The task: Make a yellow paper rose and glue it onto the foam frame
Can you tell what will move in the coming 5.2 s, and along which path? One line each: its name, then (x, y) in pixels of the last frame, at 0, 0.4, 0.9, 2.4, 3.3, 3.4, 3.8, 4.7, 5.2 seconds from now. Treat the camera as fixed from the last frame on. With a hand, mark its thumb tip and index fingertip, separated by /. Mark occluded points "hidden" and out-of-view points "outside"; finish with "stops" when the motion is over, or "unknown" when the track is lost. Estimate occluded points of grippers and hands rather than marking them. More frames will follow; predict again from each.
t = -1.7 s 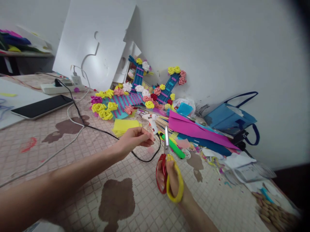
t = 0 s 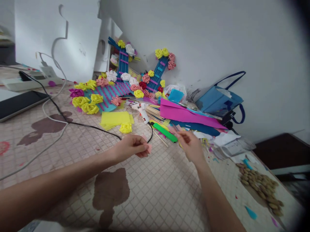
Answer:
left hand: (152, 147)/(149, 152) (152, 151)/(148, 155) (152, 149)/(149, 150) (153, 151)/(149, 152) (152, 150)/(148, 144) (152, 150)/(148, 144) (153, 151)/(149, 144) (154, 156)/(150, 148) (155, 153)/(150, 156)
right hand: (177, 136)/(176, 136) (151, 151)/(149, 153) (151, 151)/(152, 155) (154, 149)/(155, 154) stops

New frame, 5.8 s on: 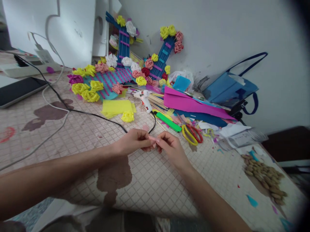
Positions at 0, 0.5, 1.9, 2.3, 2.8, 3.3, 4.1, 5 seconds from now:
left hand: (158, 143)/(153, 147) (158, 150)/(155, 151) (157, 144)/(152, 148) (158, 146)/(153, 151) (157, 148)/(152, 151) (157, 140)/(152, 145) (156, 138)/(146, 142) (155, 139)/(146, 143)
right hand: (156, 138)/(157, 144) (156, 140)/(157, 144) (156, 139)/(156, 147) (156, 140)/(159, 146) (157, 139)/(159, 145) (155, 140)/(156, 146) (188, 131)/(193, 131) unknown

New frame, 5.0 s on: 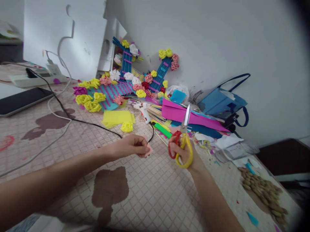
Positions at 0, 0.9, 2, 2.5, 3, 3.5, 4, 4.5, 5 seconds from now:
scissors with red and yellow handles: hidden (160, 149) (156, 154) (156, 154) (155, 154) (155, 154) (156, 153) (163, 145) (162, 146)
small pink paper piece: (149, 150) (145, 144) (142, 137) (142, 136) (141, 136) (141, 136) (140, 136) (147, 151) (148, 157)
left hand: (153, 150)/(144, 154) (148, 142)/(143, 145) (145, 136)/(142, 139) (146, 136)/(142, 139) (146, 136)/(141, 139) (145, 135)/(140, 138) (144, 135)/(138, 138) (151, 151)/(147, 155) (153, 157)/(149, 160)

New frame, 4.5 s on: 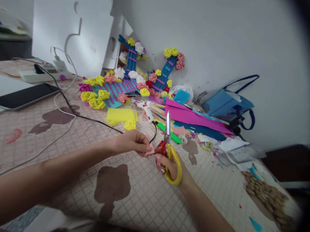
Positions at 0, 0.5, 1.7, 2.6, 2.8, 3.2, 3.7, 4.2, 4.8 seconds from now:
scissors with red and yellow handles: (167, 144) (166, 146) (168, 143) (169, 143) (170, 144) (163, 150) (165, 149) (163, 149) (159, 152)
small pink paper piece: (150, 150) (151, 156) (153, 153) (153, 150) (151, 141) (147, 131) (145, 125) stops
left hand: (155, 151)/(150, 154) (156, 157)/(151, 159) (157, 149)/(150, 156) (159, 154)/(152, 156) (156, 145)/(151, 149) (152, 134)/(152, 136) (148, 126)/(145, 128) (149, 126)/(145, 132) (149, 126)/(145, 131)
right hand: (155, 155)/(154, 156) (154, 158)/(155, 160) (157, 152)/(159, 160) (157, 152)/(159, 154) (162, 148)/(159, 154) (155, 157)/(156, 157) (159, 154)/(157, 159) (158, 154)/(157, 161) (151, 159)/(155, 164)

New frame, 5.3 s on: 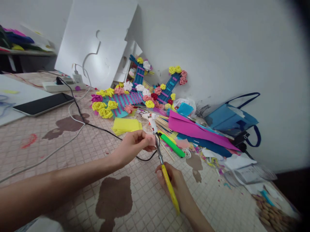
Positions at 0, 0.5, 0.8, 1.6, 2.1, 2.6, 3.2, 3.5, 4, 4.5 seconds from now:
scissors with red and yellow handles: (163, 166) (163, 166) (164, 166) (164, 165) (165, 165) (173, 158) (175, 158) (173, 158) (164, 164) (164, 165)
small pink paper piece: (151, 140) (151, 140) (152, 140) (151, 138) (150, 137) (159, 159) (160, 161) (158, 156) (152, 140) (152, 140)
left hand: (155, 139)/(150, 143) (156, 139)/(150, 143) (156, 138)/(150, 143) (155, 135)/(150, 141) (153, 133)/(149, 139) (164, 156)/(157, 162) (164, 161)/(158, 164) (163, 157)/(156, 158) (156, 139)/(152, 142) (155, 139)/(152, 143)
right hand: (153, 172)/(159, 178) (154, 173)/(160, 179) (154, 173)/(161, 179) (155, 173)/(161, 178) (156, 172)/(161, 177) (159, 165)/(159, 168) (160, 165)/(161, 170) (164, 163)/(162, 170) (155, 172)/(158, 177) (155, 173)/(159, 176)

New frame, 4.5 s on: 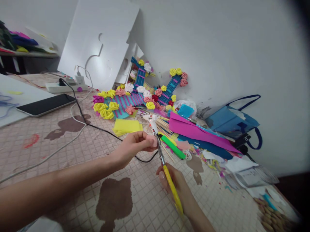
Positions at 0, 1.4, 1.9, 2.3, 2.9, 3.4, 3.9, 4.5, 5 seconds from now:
left hand: (156, 141)/(153, 144) (155, 138)/(152, 142) (154, 137)/(151, 141) (154, 135)/(150, 139) (153, 134)/(150, 139) (156, 140)/(152, 144) (155, 138)/(150, 144) stops
right hand: (155, 175)/(159, 178) (156, 173)/(162, 180) (156, 174)/(162, 179) (157, 174)/(162, 179) (156, 175)/(162, 180) (164, 171)/(158, 178) (157, 173)/(160, 179) (159, 172)/(161, 180) (160, 173)/(159, 180)

